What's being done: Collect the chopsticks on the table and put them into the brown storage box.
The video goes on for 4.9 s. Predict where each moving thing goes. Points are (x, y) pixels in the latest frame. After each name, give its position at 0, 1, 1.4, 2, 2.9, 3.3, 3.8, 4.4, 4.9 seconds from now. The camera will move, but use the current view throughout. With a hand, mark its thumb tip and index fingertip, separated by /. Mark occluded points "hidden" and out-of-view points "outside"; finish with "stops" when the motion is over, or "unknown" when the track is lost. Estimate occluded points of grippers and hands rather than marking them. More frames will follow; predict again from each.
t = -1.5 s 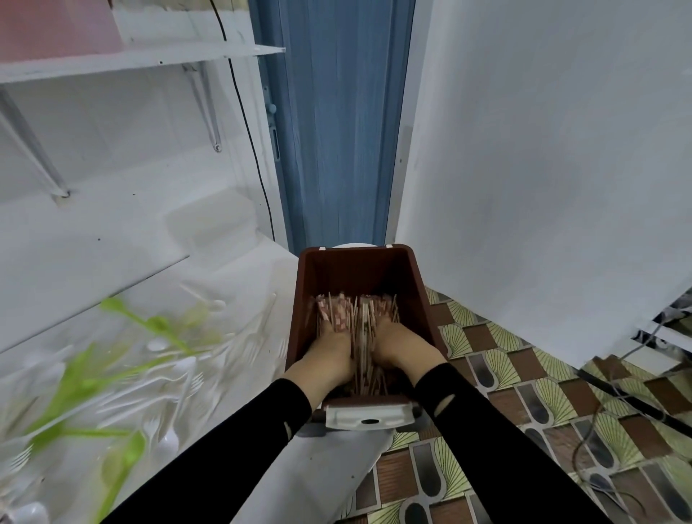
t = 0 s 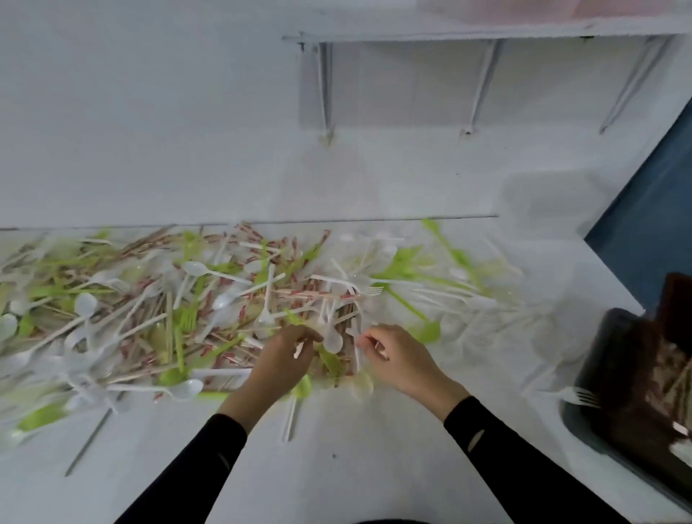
bunch of wrapped wooden chopsticks: hidden (299, 291) (365, 313) (345, 332) (341, 341) (344, 343) (358, 344) (358, 331) (395, 250)
bunch of wrapped wooden chopsticks: hidden hidden hidden hidden hidden hidden (297, 281) (302, 257) (326, 343)
left hand: (308, 345)/(321, 343) (269, 335)/(283, 335) (290, 332)/(303, 331) (342, 350)/(356, 350) (317, 322)/(315, 324) (315, 318)/(316, 323) (319, 306)/(320, 310) (311, 260)/(310, 262) (339, 351)/(344, 337)
right hand: (361, 341)/(361, 347) (325, 298)/(316, 288) (386, 313)/(383, 311) (370, 330)/(353, 325) (350, 334)/(322, 332) (350, 341)/(336, 339) (364, 343)/(356, 344) (361, 317)/(354, 317) (389, 250)/(383, 253)

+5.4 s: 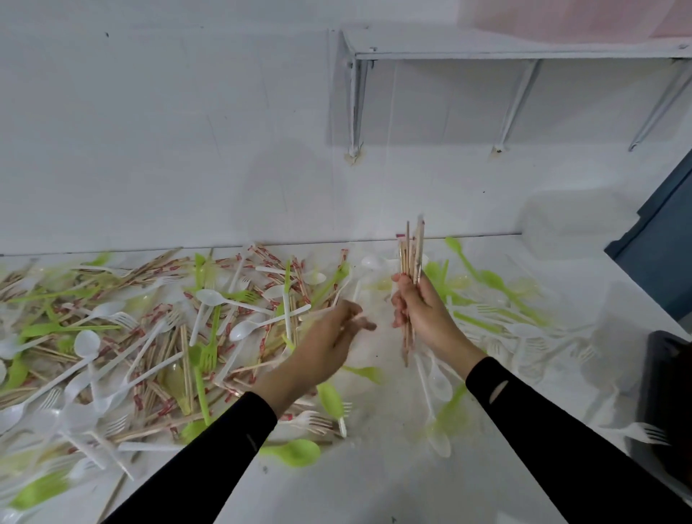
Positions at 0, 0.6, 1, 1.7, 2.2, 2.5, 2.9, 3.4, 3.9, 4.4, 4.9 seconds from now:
bunch of wrapped wooden chopsticks: (411, 286) (374, 306) (365, 310) (402, 260) (349, 323) (345, 326) (365, 334) (400, 318) (399, 304) (394, 313) (343, 308)
bunch of wrapped wooden chopsticks: (334, 352) (290, 315) (269, 262) (303, 306) (269, 284) (297, 297) (304, 274) (270, 221) (345, 329) (322, 244) (305, 260)
left hand: (360, 319)/(360, 321) (307, 314)/(306, 306) (281, 273)/(277, 275) (305, 304)/(299, 301) (278, 288)/(271, 286) (308, 315)/(294, 310) (303, 283)/(290, 297) (274, 221)/(282, 224) (343, 332)/(337, 334) (325, 253)/(319, 264) (315, 274)/(307, 279)
right hand: (402, 277)/(392, 280) (373, 305)/(375, 308) (374, 311)/(374, 306) (399, 265)/(398, 262) (348, 332)/(330, 332) (349, 331)/(312, 323) (380, 329)/(367, 332) (406, 313)/(394, 306) (416, 294)/(399, 286) (401, 295)/(393, 293) (357, 308)/(342, 303)

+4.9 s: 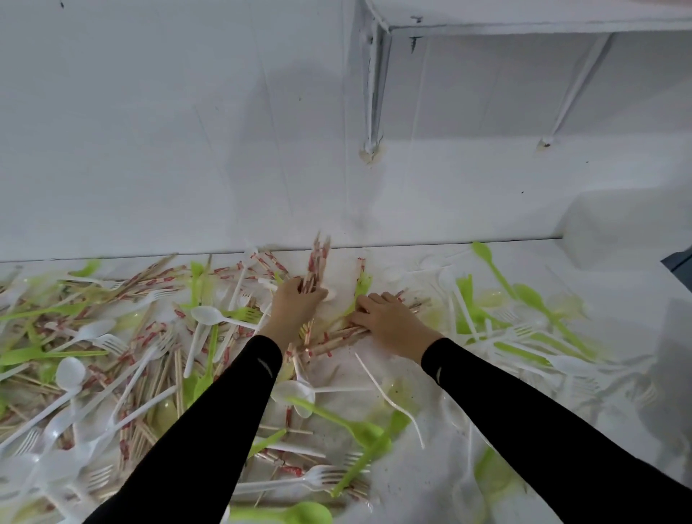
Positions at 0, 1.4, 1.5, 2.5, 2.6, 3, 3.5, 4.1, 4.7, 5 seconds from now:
bunch of wrapped wooden chopsticks: (357, 330) (337, 312) (335, 315) outside outside outside outside outside outside hidden
bunch of wrapped wooden chopsticks: (314, 276) (283, 404) (292, 414) (648, 394) outside outside outside outside outside hidden
left hand: (324, 292)/(316, 298) (288, 442)/(283, 437) (295, 445)/(288, 443) (658, 354)/outside outside outside outside outside outside outside
right hand: (373, 330)/(356, 324) (333, 327)/(331, 298) (329, 331)/(334, 325) outside outside outside outside outside outside outside

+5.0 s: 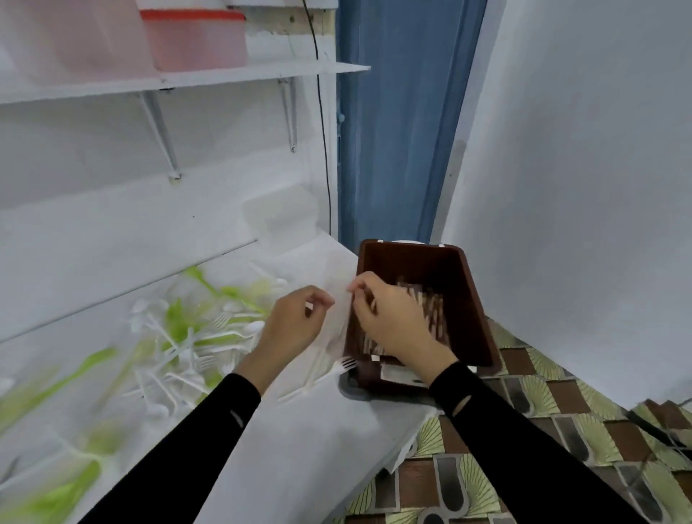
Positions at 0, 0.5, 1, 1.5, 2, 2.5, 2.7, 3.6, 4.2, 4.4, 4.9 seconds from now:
left hand: (319, 305)/(334, 304) outside/(17, 485) outside outside outside outside outside outside outside outside outside
right hand: (358, 292)/(351, 288) (74, 441)/(51, 439) outside outside outside outside outside outside outside outside outside

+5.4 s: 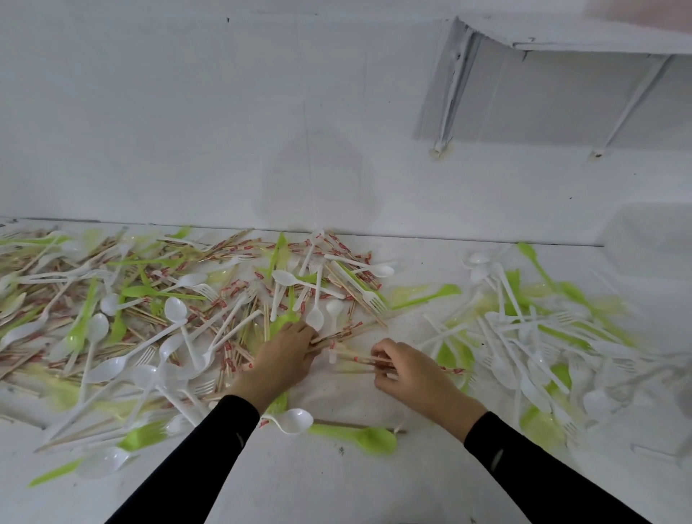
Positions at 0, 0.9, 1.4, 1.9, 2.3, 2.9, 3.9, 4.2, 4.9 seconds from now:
bunch of wrapped wooden chopsticks: (327, 339) (307, 285) (291, 270) (364, 408) (360, 359) (285, 289) (278, 279) (272, 296) (273, 365)
bunch of wrapped wooden chopsticks: (389, 364) (392, 283) (387, 291) (420, 230) (391, 251) (393, 281) (373, 305) (379, 314) (346, 274)
left hand: (323, 343)/(315, 336) (317, 287)/(312, 292) (309, 280)/(311, 289) (360, 418)/(355, 397) (358, 371)/(346, 372) (295, 291)/(301, 294) (303, 288)/(300, 297) (293, 295)/(292, 323) (279, 387)/(265, 382)
right hand: (376, 372)/(371, 355) (381, 292)/(381, 299) (383, 306)/(394, 308) (408, 246)/(418, 247) (381, 258)/(387, 263) (388, 234)/(373, 263) (375, 315)/(375, 317) (387, 323)/(390, 319) (338, 283)/(339, 286)

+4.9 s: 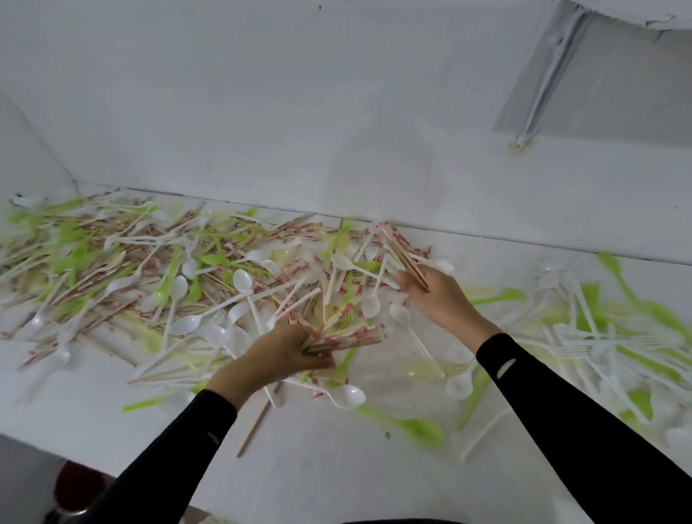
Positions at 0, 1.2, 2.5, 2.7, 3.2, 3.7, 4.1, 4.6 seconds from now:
bunch of wrapped wooden chopsticks: (330, 342) (346, 239) (343, 283) (346, 285) (345, 285) (365, 273) (401, 289) (461, 300)
bunch of wrapped wooden chopsticks: (409, 265) (482, 216) (420, 250) (415, 249) (411, 251) (452, 267) (470, 309) (598, 332)
left hand: (334, 364)/(321, 357) (363, 235)/(378, 251) (356, 274)/(359, 283) (356, 274)/(359, 283) (357, 276)/(362, 285) (384, 255)/(380, 274) (427, 268)/(432, 284) (478, 257)/(479, 273)
right hand: (400, 272)/(400, 275) (470, 224)/(471, 229) (392, 247)/(402, 248) (399, 239)/(411, 253) (400, 262)/(414, 263) (426, 260)/(427, 272) (427, 285)/(434, 306) (572, 277)/(551, 288)

